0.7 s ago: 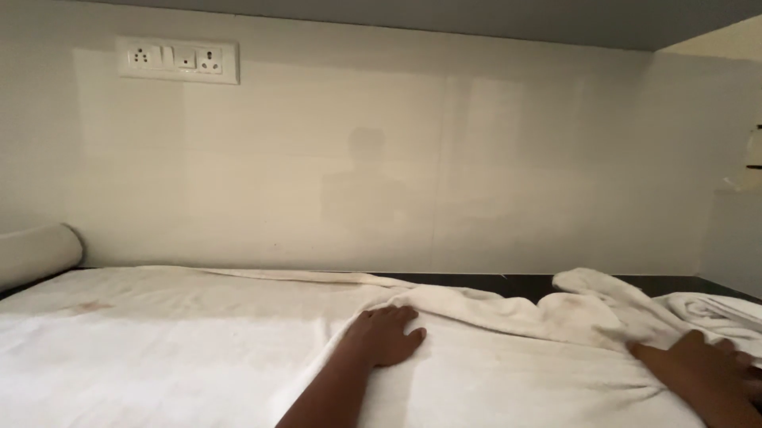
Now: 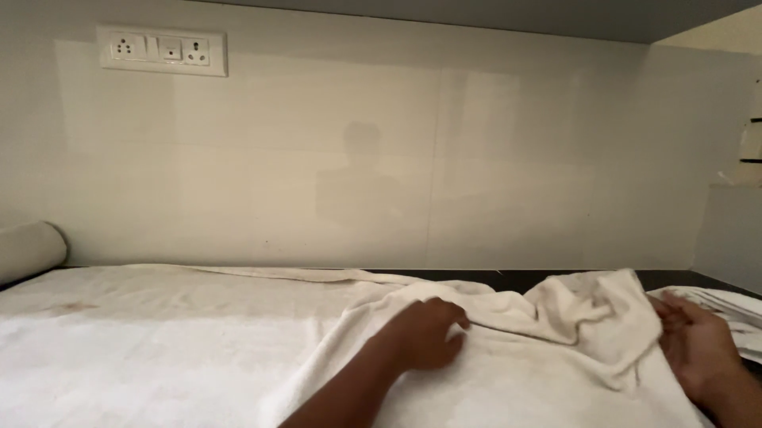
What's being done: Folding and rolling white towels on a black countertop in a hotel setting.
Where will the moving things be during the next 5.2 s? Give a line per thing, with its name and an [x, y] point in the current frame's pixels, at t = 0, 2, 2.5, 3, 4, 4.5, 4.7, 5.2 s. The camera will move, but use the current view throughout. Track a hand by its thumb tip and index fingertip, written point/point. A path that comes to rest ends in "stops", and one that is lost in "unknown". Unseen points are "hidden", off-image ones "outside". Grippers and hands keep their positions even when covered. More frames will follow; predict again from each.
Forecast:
large stained white towel: [399, 347] [411, 348] [424, 348] [445, 360] [485, 369] [463, 364] [457, 362] [478, 364]
left hand: [456, 342]/[461, 332] [467, 349]/[472, 337] [469, 345]/[476, 333] [474, 343]/[476, 325] outside outside [701, 384]/[704, 387] [503, 335]/[482, 319]

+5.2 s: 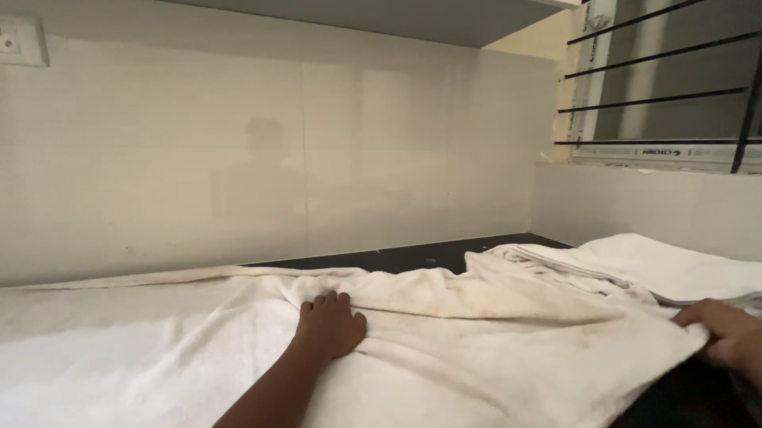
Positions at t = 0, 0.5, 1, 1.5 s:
large stained white towel: [345, 347] [345, 348] [326, 339] [307, 347]
left hand: [357, 316]/[342, 304] [354, 317]/[339, 306] [309, 268]/[307, 271] [278, 300]/[284, 279]
right hand: [686, 348]/[675, 326] [653, 316]/[665, 315] [488, 259]/[487, 257] [461, 282]/[444, 278]

